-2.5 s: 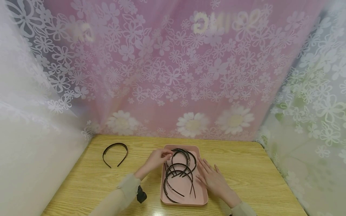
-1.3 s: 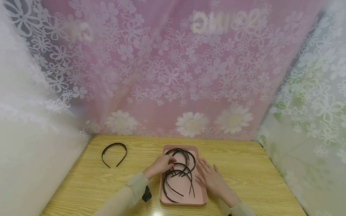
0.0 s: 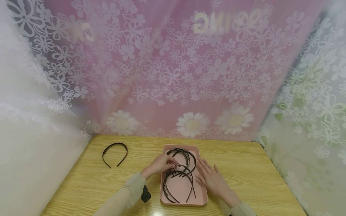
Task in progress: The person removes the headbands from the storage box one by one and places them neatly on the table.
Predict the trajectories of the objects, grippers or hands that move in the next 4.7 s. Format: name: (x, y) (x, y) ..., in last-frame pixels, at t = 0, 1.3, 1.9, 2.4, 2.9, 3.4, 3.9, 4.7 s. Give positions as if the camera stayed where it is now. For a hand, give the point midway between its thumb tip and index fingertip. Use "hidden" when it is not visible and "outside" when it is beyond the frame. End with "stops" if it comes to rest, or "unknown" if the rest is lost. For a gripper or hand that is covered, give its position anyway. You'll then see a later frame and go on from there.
black toothed headband: (180, 180) (177, 169) (172, 167) (165, 163) (156, 159) (149, 156) (145, 157) (145, 157)
left hand: (180, 165) (177, 154) (171, 151) (163, 147) (155, 144) (149, 143) (146, 142) (149, 143)

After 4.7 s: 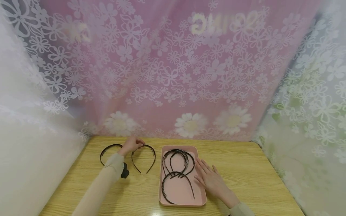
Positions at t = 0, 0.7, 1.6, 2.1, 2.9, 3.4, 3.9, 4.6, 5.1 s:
left hand: (147, 144) (147, 147) (148, 141) (152, 140) (164, 147) (175, 156) (178, 167) (176, 174) (182, 171)

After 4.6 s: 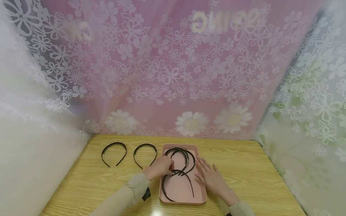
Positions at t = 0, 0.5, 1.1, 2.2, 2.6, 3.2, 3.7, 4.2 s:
black toothed headband: (177, 185) (183, 184) (185, 184) (177, 173) (174, 172) (162, 171) (152, 171) (142, 173)
left hand: (176, 172) (182, 169) (182, 168) (174, 156) (171, 155) (159, 154) (149, 156) (140, 158)

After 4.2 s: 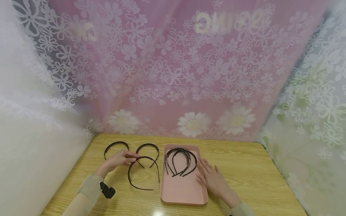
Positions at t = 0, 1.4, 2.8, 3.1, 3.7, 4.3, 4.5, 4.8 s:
black toothed headband: (144, 173) (111, 185) (105, 185) stops
left hand: (142, 157) (119, 167) (117, 169) (116, 169) (120, 162) (128, 152) (131, 150) (136, 148)

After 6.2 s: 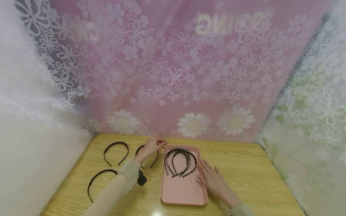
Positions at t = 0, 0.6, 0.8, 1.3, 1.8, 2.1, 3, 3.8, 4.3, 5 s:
black toothed headband: (177, 161) (177, 161) (177, 161) (179, 164) (180, 166) (181, 166) (181, 161) (183, 156) (180, 155) (169, 154)
left hand: (171, 143) (178, 147) (178, 148) (177, 153) (176, 156) (177, 153) (178, 149) (177, 145) (173, 144) (163, 144)

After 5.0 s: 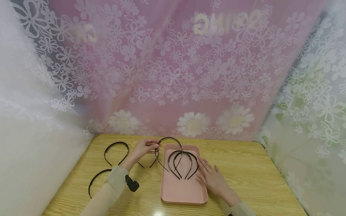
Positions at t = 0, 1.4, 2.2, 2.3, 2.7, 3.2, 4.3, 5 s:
black toothed headband: (169, 153) (148, 162) (145, 176) (145, 178) (144, 184) stops
left hand: (162, 143) (142, 153) (140, 166) (140, 167) (140, 172) (139, 172) (137, 167) (148, 159)

